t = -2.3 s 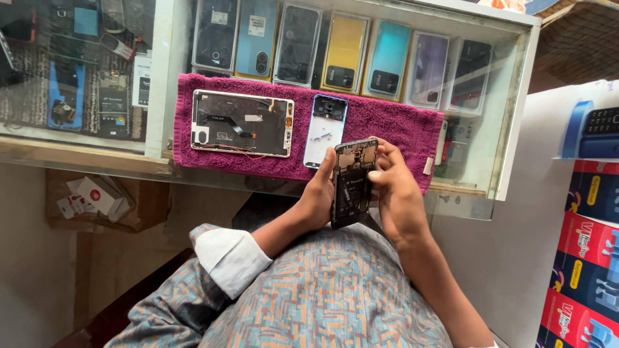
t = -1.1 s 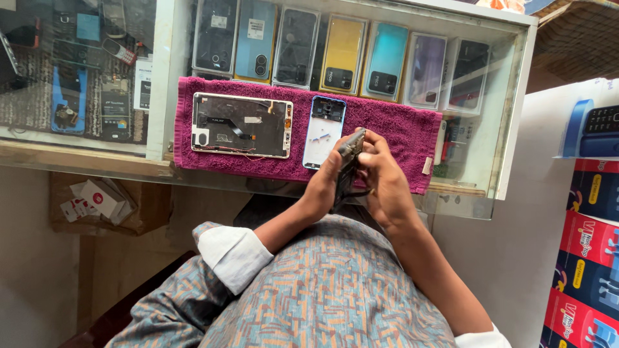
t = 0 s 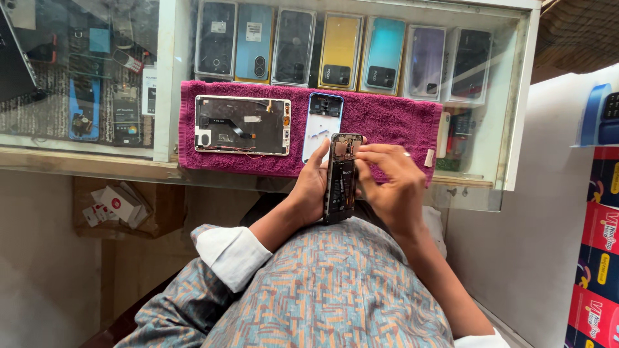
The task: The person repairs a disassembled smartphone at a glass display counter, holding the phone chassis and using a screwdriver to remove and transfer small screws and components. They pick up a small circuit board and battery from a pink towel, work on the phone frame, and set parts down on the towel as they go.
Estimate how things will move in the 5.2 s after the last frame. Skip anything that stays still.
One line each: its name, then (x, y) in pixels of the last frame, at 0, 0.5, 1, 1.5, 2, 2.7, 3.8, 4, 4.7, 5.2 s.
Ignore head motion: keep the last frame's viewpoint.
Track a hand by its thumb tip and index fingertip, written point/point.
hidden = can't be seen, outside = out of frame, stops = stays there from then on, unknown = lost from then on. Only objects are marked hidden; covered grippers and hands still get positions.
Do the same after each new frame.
smartphone chassis: (341, 178) (368, 166) (373, 170) (416, 199) (436, 205) (440, 214) (441, 177) (432, 170) (417, 161) (406, 158)
small circuit board: (345, 148) (384, 170) (414, 156) (469, 194) (477, 199) (507, 203) (463, 140) stops
black phone battery: (340, 186) (366, 193) (390, 200) (413, 206) (433, 212) (439, 221) (443, 182) (433, 176) (418, 165) (407, 163)
left hand: (323, 139)/(360, 158) (379, 164)/(361, 146) (383, 144)/(390, 152) (419, 169)/(440, 167) (439, 179)/(454, 181) (441, 183)/(467, 183) (408, 149)/(450, 137) (402, 142)/(442, 134) (399, 131)/(428, 127) (393, 128)/(414, 121)
right hand: (360, 158)/(362, 150) (402, 157)/(374, 153) (413, 146)/(409, 133) (466, 176)/(453, 172) (471, 192)/(458, 181) (499, 192)/(481, 182) (481, 186)/(460, 180) (472, 184)/(478, 168) (432, 193)/(436, 187) (420, 191)/(426, 188)

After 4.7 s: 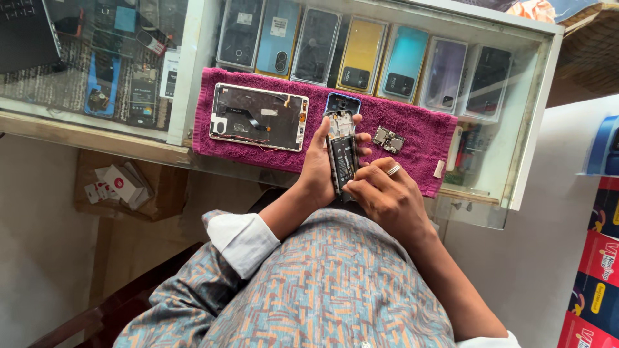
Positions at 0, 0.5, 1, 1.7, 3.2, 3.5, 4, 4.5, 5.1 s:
smartphone chassis: (342, 155) (329, 149) (316, 144) (282, 143) (316, 313) outside outside outside outside
black phone battery: (343, 160) (330, 155) (317, 150) (283, 150) (310, 320) outside outside outside outside
left hand: (323, 116)/(360, 117) (314, 111)/(344, 108) (301, 105)/(334, 105) (246, 99)/(309, 100) (321, 261)/(362, 309) outside outside outside outside
right hand: (347, 192)/(349, 185) (332, 187)/(335, 184) (315, 181)/(322, 181) (317, 162)/(326, 161) outside/(320, 343) outside outside outside outside

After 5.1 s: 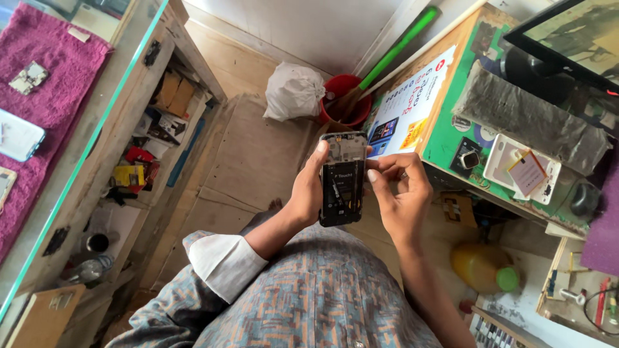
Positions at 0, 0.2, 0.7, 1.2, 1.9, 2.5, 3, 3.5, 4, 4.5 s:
smartphone chassis: (342, 179) (346, 177) (384, 192) (468, 246) (539, 303) (537, 315) (519, 327) (445, 302) (312, 286) (208, 306)
black phone battery: (341, 189) (345, 186) (384, 199) (466, 252) (538, 308) (537, 321) (519, 333) (447, 308) (319, 290) (217, 307)
metal tweezers: hidden hidden hidden hidden hidden hidden hidden (553, 304) (386, 265) (271, 216)
left hand: (323, 140)/(365, 146) (324, 134)/(371, 148) (376, 148)/(408, 170) (471, 206)/(492, 229) (537, 265)/(555, 280) (531, 278)/(553, 291) (501, 286)/(545, 302) (407, 271)/(463, 270) (259, 285)/(304, 243) (152, 330)/(185, 268)
right hand: (373, 171)/(383, 161) (379, 171)/(387, 157) (407, 203)/(405, 190) (503, 267)/(488, 257) (584, 281)/(588, 281) (578, 289)/(587, 291) outside (590, 322)/(568, 322) (383, 268)/(365, 255) (263, 216)/(276, 233)

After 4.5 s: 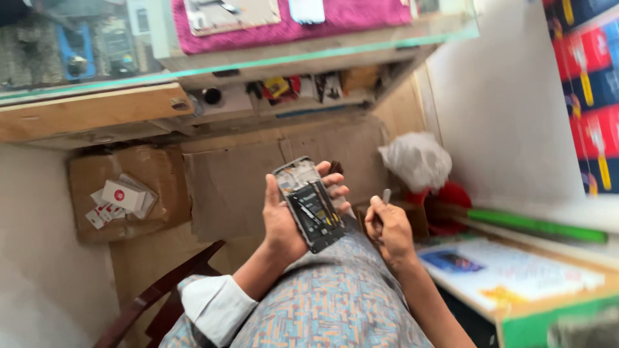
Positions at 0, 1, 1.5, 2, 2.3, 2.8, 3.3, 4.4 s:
smartphone chassis: (309, 205) outside outside outside outside outside outside outside
black phone battery: (313, 213) (335, 1) outside outside outside outside hidden hidden
metal tweezers: (383, 205) outside outside outside outside outside outside outside
left hand: (264, 173)/(328, 165) outside outside outside outside outside outside outside
right hand: (378, 198)/(372, 219) outside outside outside outside outside outside outside

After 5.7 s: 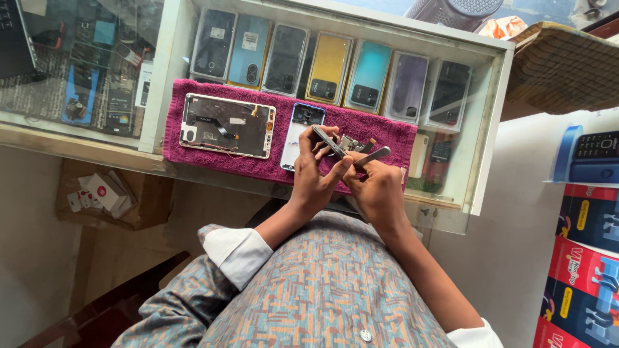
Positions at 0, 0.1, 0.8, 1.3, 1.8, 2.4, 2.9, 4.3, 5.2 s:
smartphone chassis: (329, 144) (327, 144) (321, 147) (320, 149) (316, 151) (317, 153) (314, 157) (331, 176) (338, 180)
black phone battery: hidden hidden (334, 145) (335, 141) (334, 141) (345, 143) (345, 159) (340, 207) (353, 204)
metal tweezers: (369, 158) (368, 159) (365, 164) (367, 167) (368, 167) (389, 166) (438, 141) (392, 142) (392, 142)
left hand: (350, 158)/(326, 128) (350, 158)/(326, 127) (348, 162)/(317, 124) (347, 170)/(315, 124) (343, 170)/(311, 127) (338, 174)/(308, 127) (309, 167)/(308, 126) (310, 146)/(354, 139) (322, 144)/(364, 147)
right hand: (348, 164)/(346, 153) (345, 165)/(346, 152) (345, 159)/(351, 145) (341, 161)/(350, 144) (344, 157)/(352, 143) (360, 151)/(360, 137) (425, 143)/(408, 156) (355, 219)/(351, 206) (358, 214)/(348, 202)

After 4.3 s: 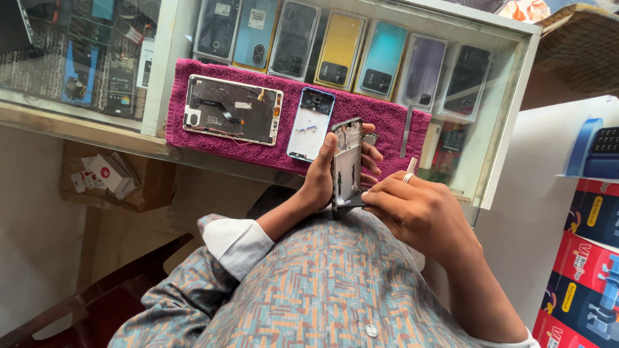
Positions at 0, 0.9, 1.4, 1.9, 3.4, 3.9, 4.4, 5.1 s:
smartphone chassis: (346, 166) (353, 170) (373, 168) (366, 176) (294, 145) (339, 156) (358, 154) (362, 151)
black phone battery: (356, 200) (369, 197) (376, 186) (441, 168) (385, 167) (385, 167) (385, 167) hidden
left hand: (326, 135)/(371, 128) (338, 133)/(381, 137) (362, 152)/(384, 181) (361, 150)/(393, 169) (254, 120)/(318, 117) (302, 124)/(367, 128) (322, 132)/(373, 120) (282, 119)/(368, 121)
right hand: (371, 212)/(368, 199) (374, 207)/(365, 195) (382, 193)/(375, 184) (451, 166)/(445, 154) (407, 172)/(408, 163) unknown

